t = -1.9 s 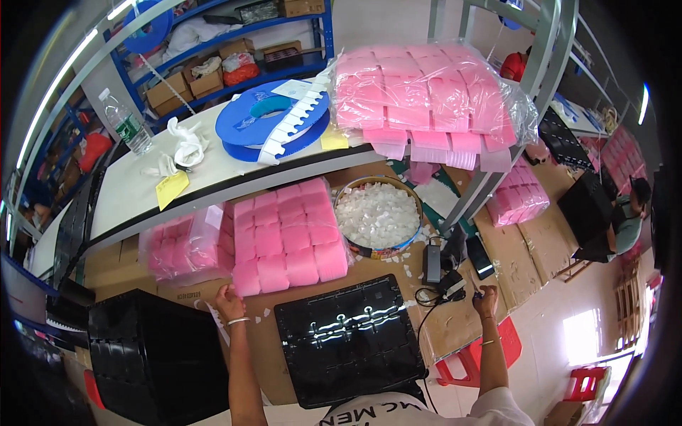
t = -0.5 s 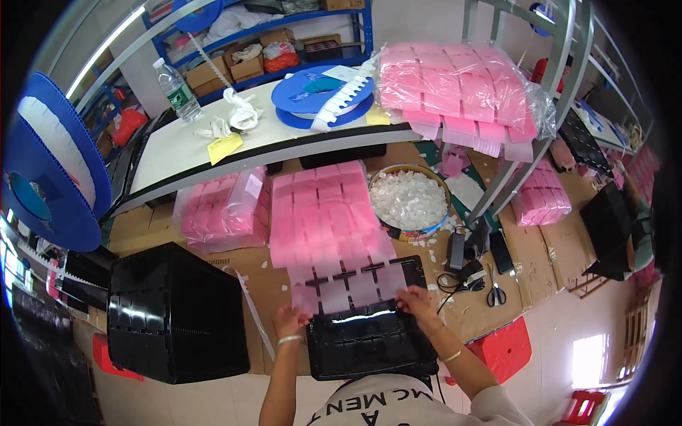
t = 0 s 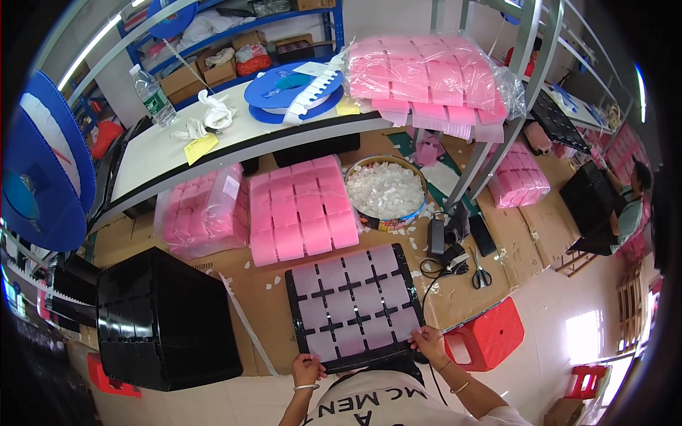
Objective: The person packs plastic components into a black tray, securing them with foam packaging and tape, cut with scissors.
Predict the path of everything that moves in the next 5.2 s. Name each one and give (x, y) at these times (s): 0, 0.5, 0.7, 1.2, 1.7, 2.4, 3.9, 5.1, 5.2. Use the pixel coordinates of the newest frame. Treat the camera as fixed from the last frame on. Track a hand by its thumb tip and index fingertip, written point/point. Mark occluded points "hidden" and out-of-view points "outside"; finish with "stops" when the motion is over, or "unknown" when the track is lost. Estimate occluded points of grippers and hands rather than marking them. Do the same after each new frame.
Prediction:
left hand: (318, 355)/(315, 358) (319, 362)/(317, 364) (322, 361)/(317, 363) (304, 286)/(278, 283) (304, 281)/(280, 277) (295, 274)/(281, 276) (315, 360)/(291, 320) (350, 372)/(342, 342) (333, 369)/(333, 344)
right hand: (414, 332)/(414, 337) (414, 337)/(415, 342) (415, 337)/(417, 338) (396, 270)/(411, 255) (387, 262)/(404, 253) (388, 253)/(402, 250) (413, 338)/(425, 293) (421, 318)/(425, 293) (413, 322)/(415, 295)

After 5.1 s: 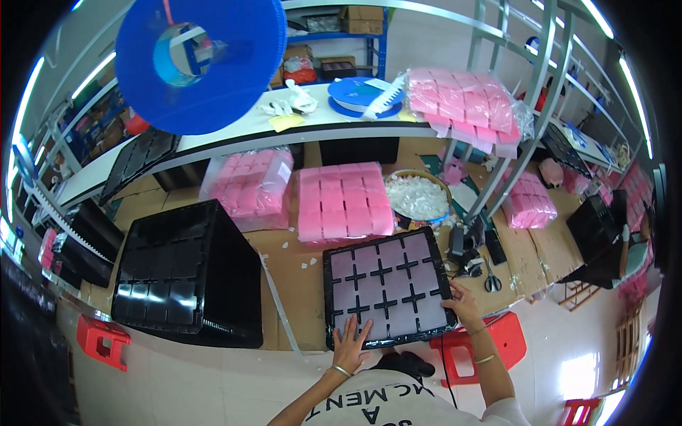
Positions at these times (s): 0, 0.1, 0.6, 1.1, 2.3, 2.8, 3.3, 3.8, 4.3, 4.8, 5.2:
black plastic tray: (388, 289) (382, 282) (204, 281) (164, 272) (170, 266) stops
white strip of adhesive tabs: (278, 305) (278, 305) (278, 305) (278, 305) (271, 272) (333, 314) (335, 330) (335, 341) (335, 355) stops
small white adhesive tab: hidden hidden hidden hidden hidden hidden (354, 330) (348, 318) (339, 267) stops
left hand: (370, 355)/(368, 321) (356, 348)/(362, 319) (232, 359)/(220, 346) (170, 315)/(143, 330) (277, 281)/(272, 282) (359, 328)/(359, 325) (336, 324)/(338, 327) (336, 339)/(334, 341) (342, 353)/(341, 357) stops
right hand: (443, 302)/(447, 282) (440, 295)/(441, 275) (361, 322)/(350, 312) (346, 341)/(336, 337) (365, 346)/(356, 344) (348, 313)/(345, 316) (357, 332)/(357, 329) (355, 314)/(355, 312) (343, 264)/(342, 262) stops

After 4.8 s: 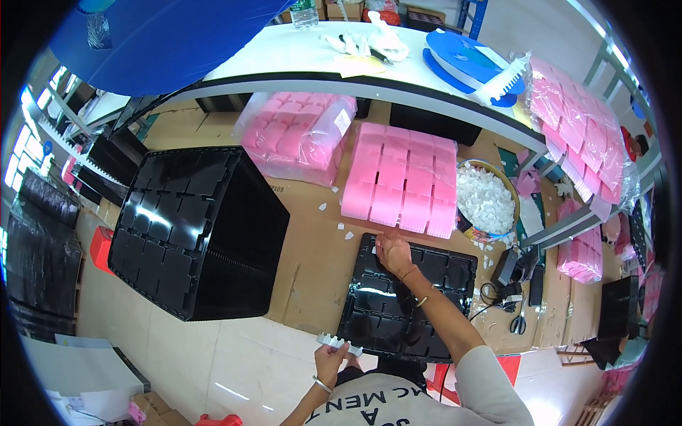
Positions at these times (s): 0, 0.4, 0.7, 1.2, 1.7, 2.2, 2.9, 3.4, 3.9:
small white adhesive tab: (374, 250) (374, 249) (376, 248) (378, 270) (375, 246) (376, 248) (376, 248) (376, 247) hidden
right hand: (379, 245)/(379, 241) (378, 248)/(377, 244) (383, 247)/(382, 246) (384, 269)/(384, 266) (382, 245)/(381, 243) (382, 245)/(382, 242) (381, 244)/(380, 240) (383, 246)/(381, 243) (377, 289)/(377, 288)

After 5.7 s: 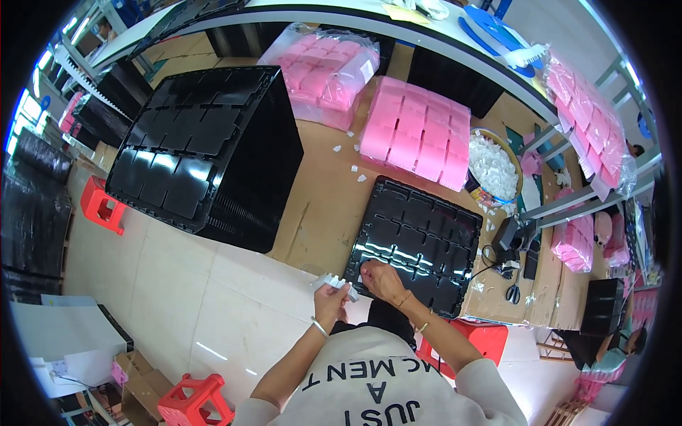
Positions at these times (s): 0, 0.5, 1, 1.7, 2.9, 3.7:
white strip of adhesive tabs: (337, 283) (338, 283) (340, 292) (347, 294) (321, 290) (329, 285)
left hand: (348, 285)/(345, 284) (348, 284)/(345, 285) (345, 293)/(342, 293) (345, 290)/(346, 290) (326, 291)/(321, 287) (339, 290)/(335, 283)
right hand: (365, 275)/(366, 272) (365, 276)/(364, 274) (367, 298)/(366, 297) (366, 302)/(366, 301) (446, 300)/(447, 295) (412, 317)/(413, 316)

